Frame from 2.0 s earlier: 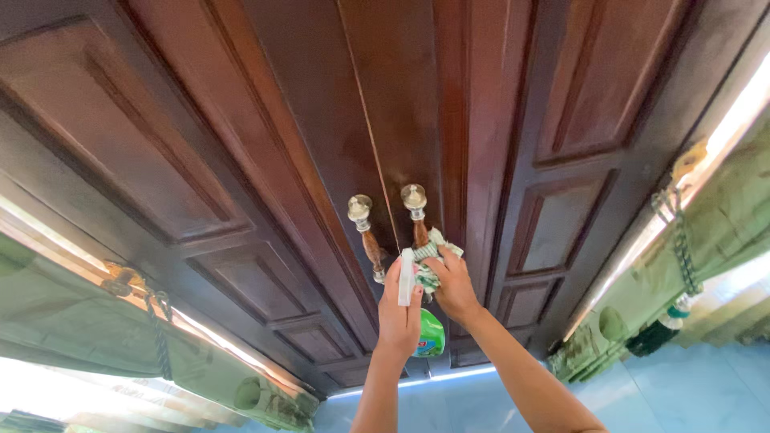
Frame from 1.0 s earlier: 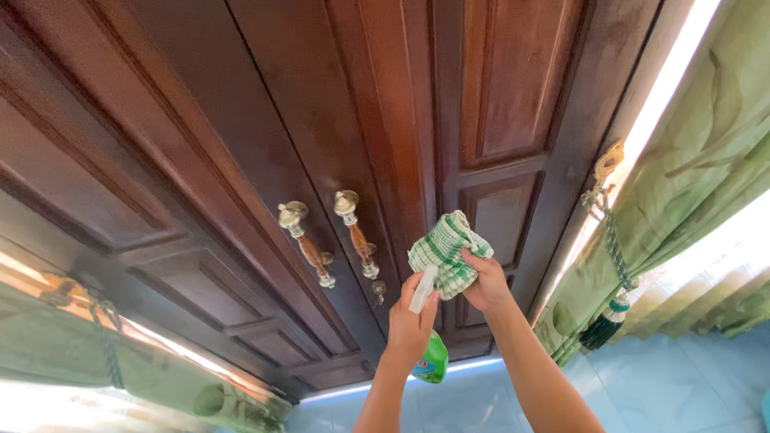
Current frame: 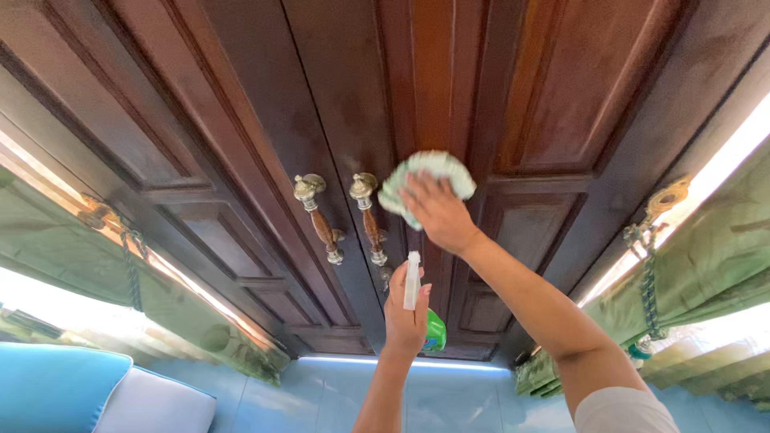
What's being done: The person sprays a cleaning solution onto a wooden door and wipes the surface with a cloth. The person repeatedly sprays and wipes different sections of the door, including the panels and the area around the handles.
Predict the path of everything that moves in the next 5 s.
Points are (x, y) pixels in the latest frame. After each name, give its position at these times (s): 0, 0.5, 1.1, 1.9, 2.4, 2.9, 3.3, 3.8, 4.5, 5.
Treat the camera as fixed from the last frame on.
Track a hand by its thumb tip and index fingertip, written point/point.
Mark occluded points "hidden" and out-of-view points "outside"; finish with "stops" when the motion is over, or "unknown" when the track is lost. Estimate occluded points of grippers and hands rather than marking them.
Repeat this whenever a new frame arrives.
green spray bottle with white nozzle: (433, 327) (421, 323) (430, 317) (450, 318) (461, 317) (474, 323) (484, 320) (511, 330) (544, 341) (550, 352)
green and white checked cloth: (426, 185) (420, 214) (432, 246) (455, 222) (467, 248) (583, 212) (495, 206) (602, 247) (583, 247) (571, 258)
left hand: (423, 288)/(410, 265) (415, 287)/(398, 263) (426, 283)/(410, 259) (447, 282)/(429, 254) (463, 282)/(442, 251) (475, 285)/(456, 253) (484, 283)/(465, 251) (516, 292)/(502, 256) (547, 306)/(530, 270) (545, 321)/(522, 287)
right hand: (418, 209)/(402, 187) (429, 236)/(400, 221) (439, 261)/(413, 254) (461, 245)/(438, 229) (469, 266)/(448, 251) (560, 231)/(555, 209) (483, 225)/(480, 201) (584, 265)/(591, 240) (563, 261)/(569, 237) (552, 267)/(554, 245)

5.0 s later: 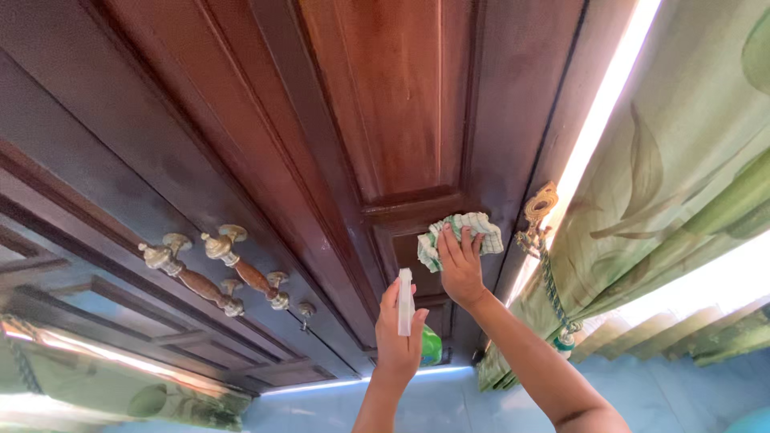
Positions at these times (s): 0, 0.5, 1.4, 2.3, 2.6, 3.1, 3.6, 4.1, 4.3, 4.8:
green spray bottle with white nozzle: (428, 342) (409, 340) (378, 339) (376, 342) (383, 341) (383, 339) (379, 339) (381, 339) (382, 345) (385, 338)
green and white checked cloth: (458, 241) (387, 237) (422, 232) (422, 235) (392, 244) (396, 240) (397, 281) (402, 233) (408, 278) (416, 204)
left hand: (422, 310)/(398, 281) (400, 310)/(375, 281) (369, 307)/(345, 278) (366, 309)/(341, 281) (372, 306)/(349, 278) (371, 306)/(349, 279) (368, 312)/(347, 285) (375, 313)/(354, 285) (377, 319)/(358, 291) (382, 313)/(362, 285)
right hand: (444, 252)/(440, 231) (389, 258)/(364, 239) (418, 245)/(403, 224) (422, 256)/(402, 228) (390, 264)/(372, 242) (391, 258)/(376, 238) (398, 298)/(378, 284) (400, 247)/(376, 234) (412, 290)/(387, 277) (419, 220)/(395, 209)

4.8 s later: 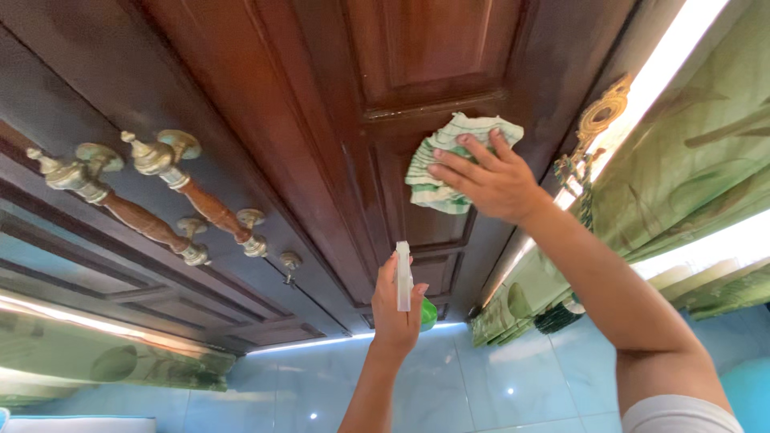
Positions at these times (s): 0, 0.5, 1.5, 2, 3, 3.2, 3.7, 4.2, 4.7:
green spray bottle with white nozzle: (426, 312) (422, 311) (383, 314) (373, 312) (369, 315) (370, 318) (379, 310) (390, 302) (402, 296)
green and white checked cloth: (461, 160) (432, 233) (357, 167) (372, 240) (337, 189) (343, 217) (381, 238) (401, 259) (467, 177)
left hand: (422, 284)/(396, 253) (413, 282)/(392, 253) (368, 284)/(343, 261) (362, 285)/(336, 262) (356, 292)/(329, 268) (356, 294)/(330, 271) (368, 284)/(345, 260) (380, 274)/(357, 249) (394, 269)/(370, 241)
right hand: (462, 179)/(437, 166) (445, 245)/(413, 239) (357, 188)/(329, 170) (380, 253)/(352, 250) (339, 214)/(309, 198) (346, 238)/(318, 221) (397, 255)/(373, 248) (418, 277)/(396, 266) (457, 200)/(447, 181)

